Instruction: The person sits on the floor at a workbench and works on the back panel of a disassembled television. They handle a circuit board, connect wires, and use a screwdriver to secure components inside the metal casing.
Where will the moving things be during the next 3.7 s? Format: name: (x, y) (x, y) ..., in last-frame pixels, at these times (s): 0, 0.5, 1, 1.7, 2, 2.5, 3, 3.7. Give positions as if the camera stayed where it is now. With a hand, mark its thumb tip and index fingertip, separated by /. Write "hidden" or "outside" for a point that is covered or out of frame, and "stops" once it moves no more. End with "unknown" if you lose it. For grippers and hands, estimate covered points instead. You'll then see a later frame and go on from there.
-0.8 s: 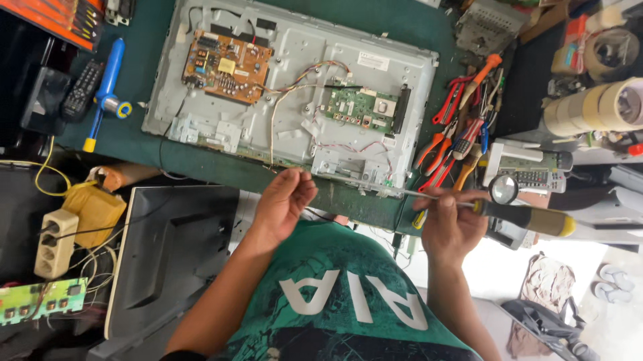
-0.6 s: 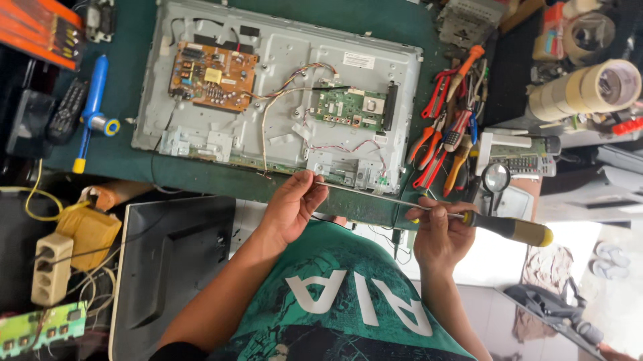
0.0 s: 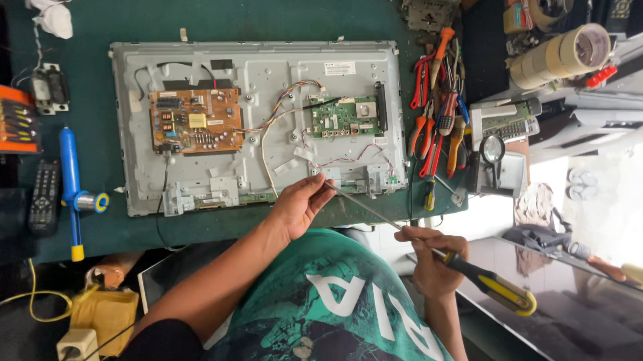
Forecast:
long screwdriver with yellow and black handle: (454, 262) (470, 224) (408, 128) (377, 104) (371, 92) (364, 72) (364, 70) (360, 73)
left hand: (321, 172)/(324, 176) (321, 138)/(319, 101) (319, 134)/(321, 99) (320, 134)/(321, 101) (319, 133)/(321, 100) (319, 133)/(321, 98) (320, 132)/(321, 97) (320, 132)/(321, 91)
right hand: (414, 235)/(433, 241) (439, 200)/(447, 203) (372, 120)/(383, 122) (344, 100)/(354, 100) (338, 92)/(354, 92) (337, 82)/(338, 81) (336, 82)/(342, 81) (342, 77)/(353, 62)

